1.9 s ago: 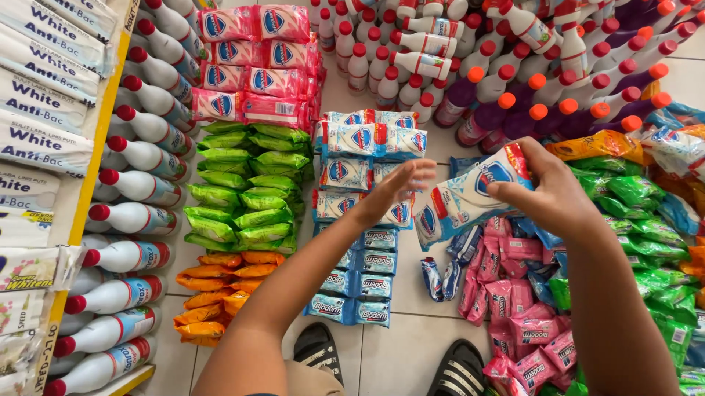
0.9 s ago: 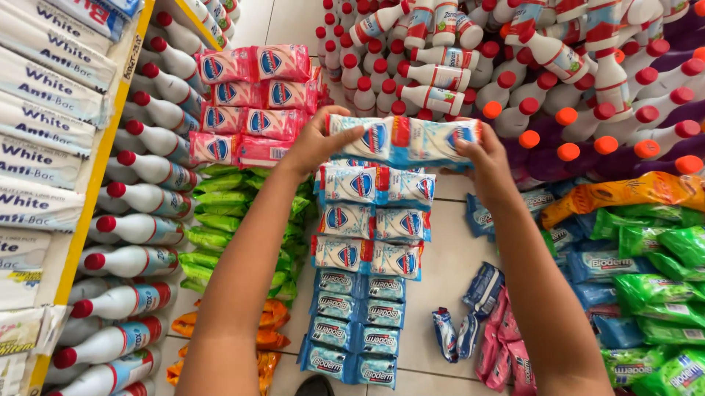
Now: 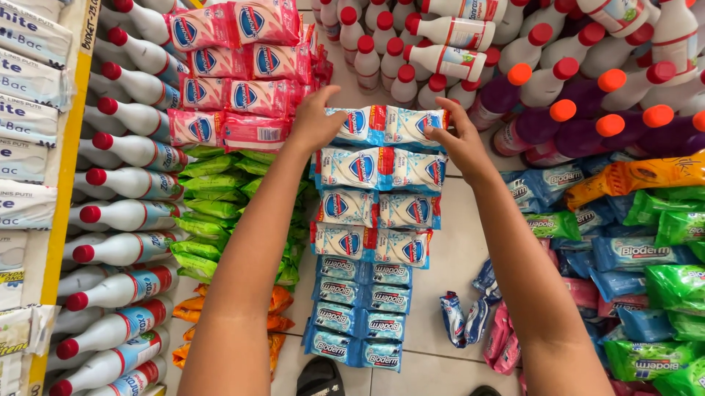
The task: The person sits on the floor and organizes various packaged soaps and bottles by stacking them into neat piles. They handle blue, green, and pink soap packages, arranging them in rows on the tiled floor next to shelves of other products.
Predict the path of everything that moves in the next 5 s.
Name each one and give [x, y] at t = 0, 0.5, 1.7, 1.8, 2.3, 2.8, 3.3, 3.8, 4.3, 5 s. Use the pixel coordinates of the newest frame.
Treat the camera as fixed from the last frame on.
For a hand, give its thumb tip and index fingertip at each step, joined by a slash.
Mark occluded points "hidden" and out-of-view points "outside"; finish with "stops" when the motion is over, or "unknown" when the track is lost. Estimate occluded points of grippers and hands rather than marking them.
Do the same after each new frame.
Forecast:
white and blue Safeguard soap strip: [386, 125] [411, 124] [409, 130] stops
white and blue Safeguard soap strip: outside outside outside outside outside outside outside outside [635, 240] [330, 241]
left hand: [344, 115]/[334, 90] [377, 116]/[373, 106] [519, 146]/[510, 95] [576, 171]/[578, 122] outside outside outside outside [516, 305]/[536, 251] [202, 266]/[332, 186]
right hand: [427, 131]/[439, 99] [437, 119]/[441, 103] [540, 160]/[552, 136] [586, 171]/[594, 151] outside outside outside outside outside [397, 306]/[381, 239]

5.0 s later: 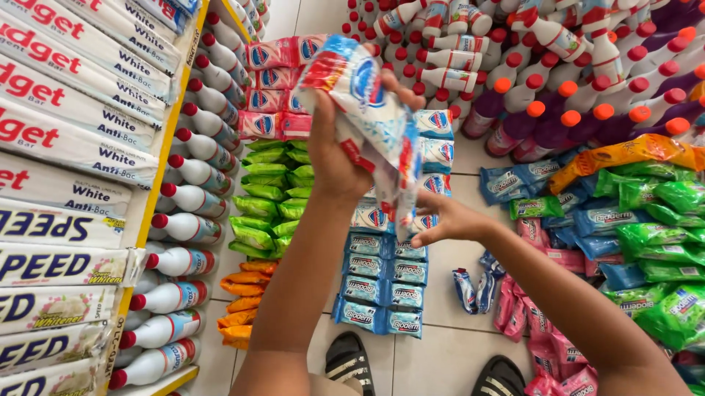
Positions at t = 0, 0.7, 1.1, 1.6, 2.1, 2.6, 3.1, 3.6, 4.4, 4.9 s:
white and blue Safeguard soap strip: [369, 121] [399, 134] [400, 146] [405, 191] [406, 219] [400, 216] [398, 216] [401, 215] [392, 210] [378, 208]
left hand: [308, 95]/[374, 66] [397, 125]/[406, 90] [373, 118]/[409, 108] [362, 149]/[389, 145] [362, 216]/[367, 214] [357, 210]/[348, 186] [383, 227]/[387, 204] [386, 226]/[390, 203] [402, 227]/[395, 193] [617, 240]/[636, 215]
right hand: [412, 244]/[396, 197] [456, 174]/[453, 158] [443, 191]/[440, 164] [448, 196]/[430, 195] [434, 219]/[442, 208] [434, 211]/[450, 201] [426, 232]/[434, 195] [426, 231]/[437, 193] [437, 230]/[451, 188] [703, 185]/outside

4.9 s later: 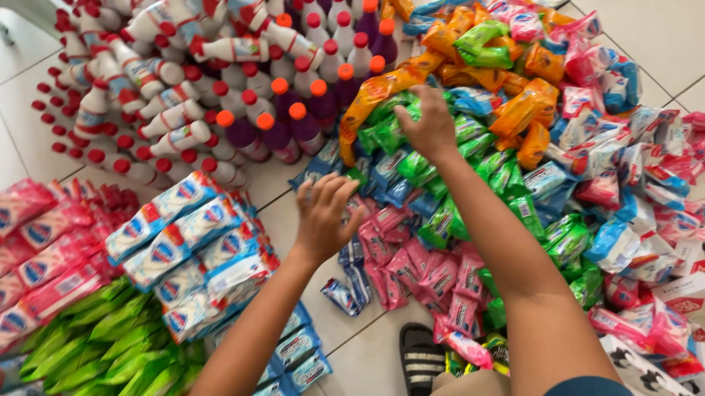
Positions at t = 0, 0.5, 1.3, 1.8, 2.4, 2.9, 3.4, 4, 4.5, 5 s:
white and blue Safeguard soap strip: [476, 101] [457, 77] [469, 82] [481, 93] [255, 227] [117, 303] [148, 287] [204, 275] [215, 280] [224, 276]
left hand: [362, 208]/[354, 183] [452, 116]/[450, 96] [452, 116]/[449, 89] [439, 107]/[440, 84] [256, 278]/[235, 193] [102, 336]/[116, 275] [95, 288]/[72, 291] [156, 304]/[168, 302] [169, 305]/[159, 307] [209, 314]/[174, 286]
right hand: [397, 109]/[413, 90] [457, 87]/[476, 68] [459, 100]/[485, 81] [483, 114]/[495, 66] [266, 250]/[200, 216] [139, 316]/[56, 282] [196, 319]/[184, 271] [232, 272]/[209, 251] [244, 280]/[217, 251] [251, 275]/[229, 248]

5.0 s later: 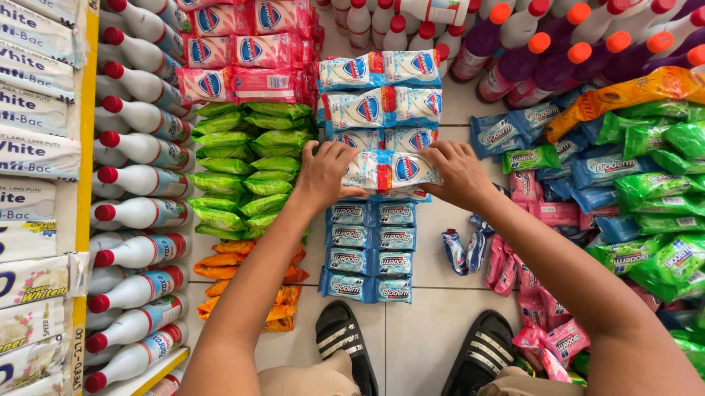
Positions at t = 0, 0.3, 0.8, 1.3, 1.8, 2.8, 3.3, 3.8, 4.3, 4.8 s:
white and blue Safeguard soap strip: hidden hidden hidden hidden hidden outside outside outside [477, 164] [400, 126]
left hand: [368, 196]/[356, 150] [354, 194]/[359, 151] [359, 190]/[362, 141] [373, 192]/[381, 142] [528, 219]/[551, 167] outside outside [643, 339]/[691, 270] [440, 194]/[451, 124] [368, 153]/[374, 101]
right hand: [420, 189]/[421, 151] [419, 192]/[423, 153] [419, 198]/[422, 148] [415, 192]/[411, 143] [518, 203]/[538, 152] outside outside outside/[682, 263] [513, 208]/[506, 146] [438, 154]/[436, 107]

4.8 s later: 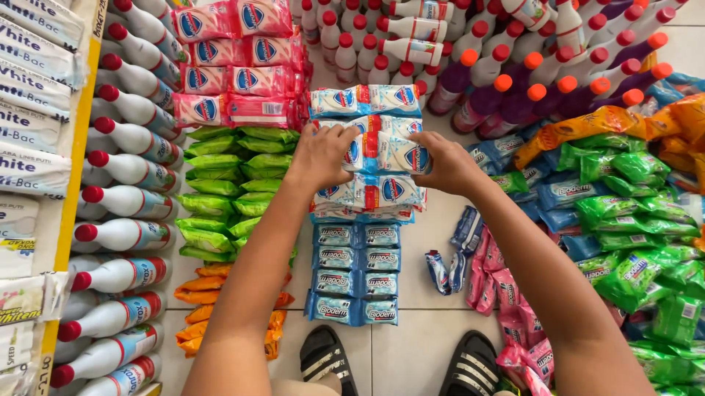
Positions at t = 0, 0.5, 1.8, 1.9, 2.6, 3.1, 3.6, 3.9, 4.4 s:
white and blue Safeguard soap strip: [365, 100] [365, 100] [347, 120] [347, 121] [355, 109] [363, 103] [362, 107] [366, 106] [395, 96]
white and blue Safeguard soap strip: [380, 152] [380, 160] [360, 170] stops
left hand: [349, 177]/[356, 130] [356, 182]/[353, 139] [369, 195]/[385, 166] [368, 196]/[384, 165] [343, 111]/[333, 95] [364, 107]/[341, 96] [337, 92]/[331, 90] [340, 99]/[334, 87] [365, 99]/[351, 79]
right hand: [413, 178]/[411, 137] [410, 184]/[406, 145] [354, 119]/[360, 102] [354, 119]/[363, 104] [371, 118]/[372, 103] [373, 118]/[378, 96] [368, 119]/[377, 96] [363, 125]/[375, 100] [372, 131]/[379, 106]

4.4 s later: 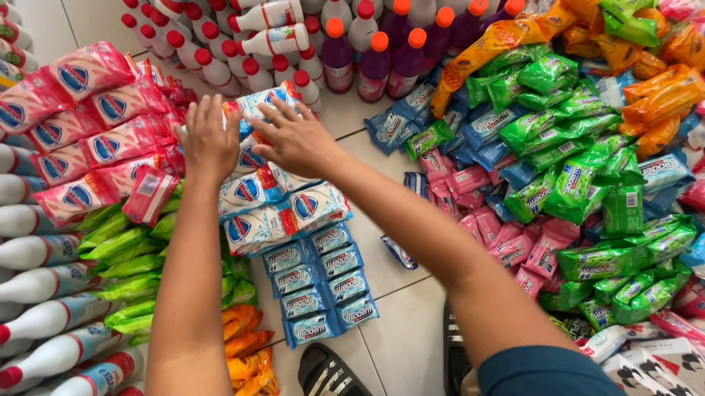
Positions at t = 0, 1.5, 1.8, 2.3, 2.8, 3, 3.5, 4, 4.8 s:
blue Bioderm soap strip: [401, 116] [432, 109] [459, 97] [434, 150] [392, 164] [340, 183] [357, 183] [438, 183] [395, 208]
left hand: [237, 114]/[215, 97] [430, 126]/[413, 85] [458, 126]/[445, 75] [444, 190]/[423, 152] [441, 178]/[411, 127] [354, 176]/[344, 122] [358, 185]/[325, 149] [457, 210]/[426, 168] [403, 223]/[368, 185]
right hand: [255, 148]/[253, 116] [446, 116]/[433, 87] [480, 117]/[468, 73] [482, 177]/[467, 121] [484, 182]/[432, 110] [448, 216]/[398, 196] [461, 170]/[434, 148] [461, 185]/[448, 169] [397, 232]/[393, 176]

